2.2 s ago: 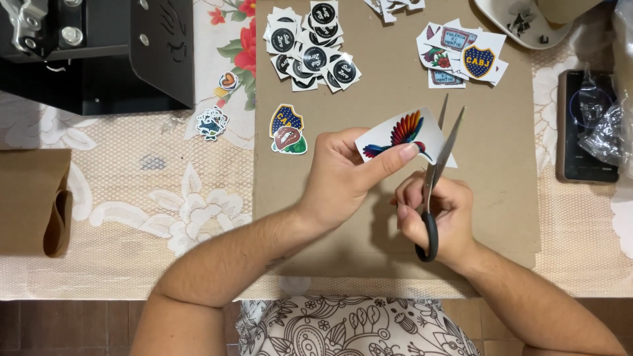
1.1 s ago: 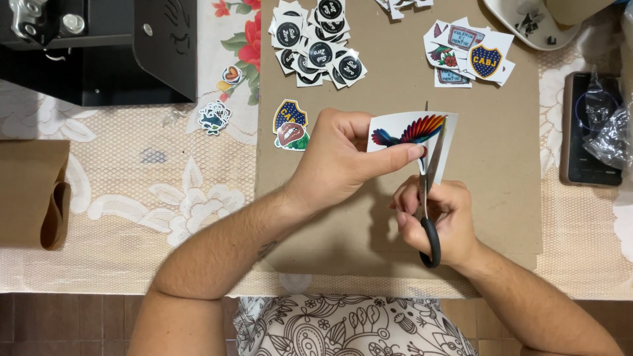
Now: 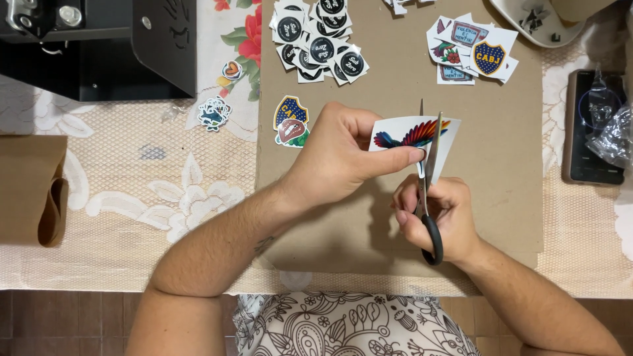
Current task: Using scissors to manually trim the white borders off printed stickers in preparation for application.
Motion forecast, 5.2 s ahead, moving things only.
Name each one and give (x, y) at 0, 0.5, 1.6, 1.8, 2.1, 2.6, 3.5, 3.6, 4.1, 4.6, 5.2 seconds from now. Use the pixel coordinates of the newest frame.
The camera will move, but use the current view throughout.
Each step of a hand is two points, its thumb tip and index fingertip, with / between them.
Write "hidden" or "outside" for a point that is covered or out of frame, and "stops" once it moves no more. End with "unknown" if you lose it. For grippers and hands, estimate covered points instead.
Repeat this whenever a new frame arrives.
black-handled scissors: (426, 184) (429, 182) (442, 178) (441, 179) (440, 179) (439, 180) (443, 174) (443, 173) (459, 155) (425, 170) (428, 171)
colorful hummingbird sticker: (413, 141) (415, 143) (428, 142) (428, 143) (426, 142) (425, 141) (428, 165) (427, 163) (402, 124) (424, 130) (424, 136)
left hand: (418, 153)/(381, 166) (423, 154)/(379, 167) (432, 159)/(420, 180) (431, 159)/(423, 178) (427, 158)/(424, 159) (424, 156)/(422, 155) (439, 182)/(432, 185) (438, 181)/(433, 183) (411, 137)/(413, 127) (425, 148)/(409, 167) (427, 151)/(410, 177)
right hand: (396, 211)/(414, 216) (398, 207)/(414, 214) (407, 199)/(424, 208) (409, 200)/(426, 209) (409, 201)/(426, 210) (407, 203)/(425, 212) (412, 200)/(418, 196) (413, 199)/(419, 196) (418, 171)/(432, 164) (391, 191)/(407, 197) (394, 190)/(412, 194)

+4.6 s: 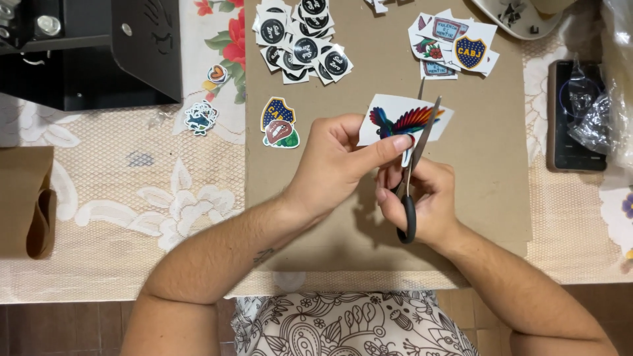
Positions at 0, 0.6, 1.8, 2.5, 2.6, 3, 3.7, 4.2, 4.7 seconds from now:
black-handled scissors: (411, 165) (414, 166) (414, 170) (414, 171) (415, 171) (423, 170) (427, 166) stops
colorful hummingbird sticker: (405, 125) (406, 131) (404, 139) (404, 142) (405, 143) (409, 145) stops
left hand: (408, 142)/(393, 162) (410, 146)/(395, 172) (410, 155)/(395, 174) (403, 138)/(388, 152) (404, 139)/(379, 158) (405, 142)/(384, 157) (411, 152)/(404, 164) stops
right hand: (379, 187)/(395, 192) (382, 186)/(400, 189) (389, 194)/(402, 197) (390, 194)/(403, 196) (392, 195)/(402, 196) (393, 192)/(404, 197) (395, 189)/(409, 195) (396, 188)/(400, 189) (397, 186)/(408, 193)

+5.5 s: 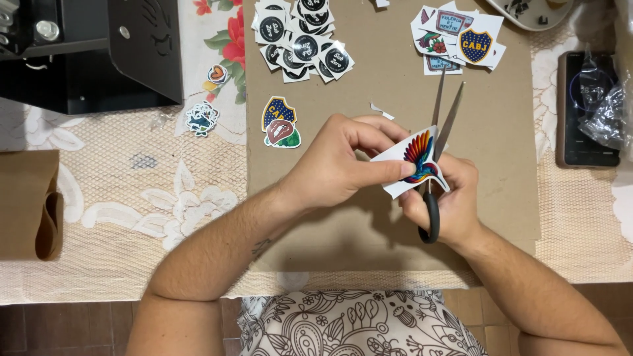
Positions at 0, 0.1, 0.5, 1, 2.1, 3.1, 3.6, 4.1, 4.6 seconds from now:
colorful hummingbird sticker: (411, 162) (412, 163) (411, 160) (410, 156) (398, 141) (399, 147) (405, 150) (409, 156) (410, 156)
left hand: (412, 171)/(412, 167) (413, 171)/(412, 166) (411, 169)/(410, 164) (407, 163)/(404, 160) (396, 138)/(394, 138) (403, 140)/(403, 149) (406, 145)/(405, 153) (413, 156)/(412, 159) (412, 157)/(408, 161)

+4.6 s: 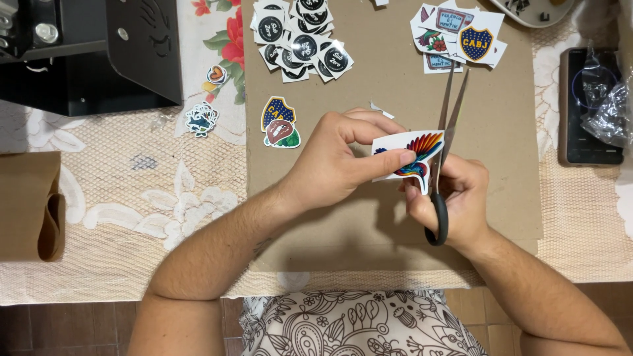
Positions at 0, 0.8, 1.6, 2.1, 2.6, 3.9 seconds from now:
black-handled scissors: (440, 162) (429, 167) (478, 148) (424, 173) (421, 173) (415, 174)
colorful hummingbird sticker: (409, 155) (385, 130) (409, 139) (395, 133) (393, 131) (393, 123)
left hand: (411, 156)/(407, 160) (394, 124)/(389, 141) (419, 156)/(420, 145) (409, 149)/(404, 160) (408, 146)/(401, 164) (403, 142)/(402, 140)
right hand: (411, 187)/(411, 184) (401, 194)/(416, 201) (431, 152)/(457, 159) (384, 194)/(407, 202) (380, 191)/(407, 201) (382, 196)/(403, 206)

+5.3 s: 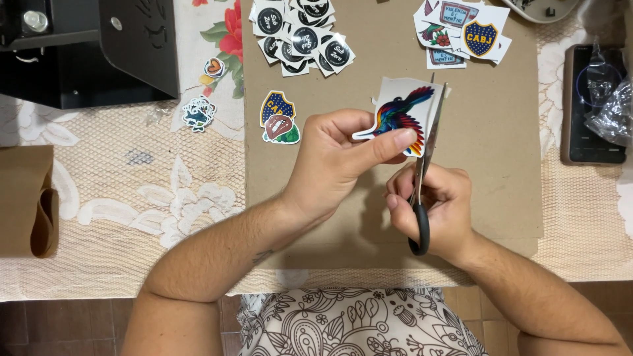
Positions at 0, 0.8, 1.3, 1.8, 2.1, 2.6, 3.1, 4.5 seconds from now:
colorful hummingbird sticker: (404, 117) (401, 123) (405, 121) (406, 135) (405, 132) (414, 125) (413, 135) (409, 146)
left hand: (409, 138)/(408, 138) (410, 141)/(403, 150) (410, 141)/(411, 141) (414, 144)/(412, 164) (412, 143)/(409, 156) (416, 147)/(417, 149) (417, 145)/(415, 167) (408, 153)/(405, 151)

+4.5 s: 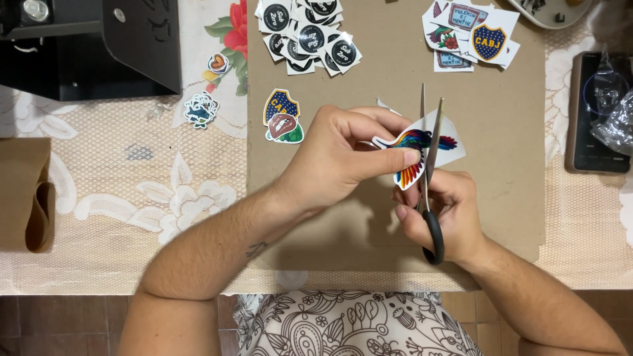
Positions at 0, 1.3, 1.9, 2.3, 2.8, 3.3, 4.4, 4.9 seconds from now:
black-handled scissors: (426, 183) (420, 183) (420, 185) (426, 186) (435, 180) (440, 178) (439, 173) (437, 171)
colorful hummingbird sticker: (417, 149) (410, 156) (411, 161) (416, 163) (424, 163) (426, 164) (433, 163) (434, 163)
left hand: (416, 156)/(413, 154) (407, 146)/(407, 141) (406, 146)/(405, 148) (409, 150)/(410, 149) (411, 153)/(410, 156) (416, 158)/(401, 170) (427, 175)/(420, 189) (430, 178)/(419, 194)
right hand: (397, 205)/(420, 211) (395, 208)/(415, 214) (396, 209)/(414, 214) (399, 209)/(406, 208) (403, 204)/(415, 208) (406, 203)/(426, 212) (404, 196)/(417, 203) (404, 194)/(423, 212)

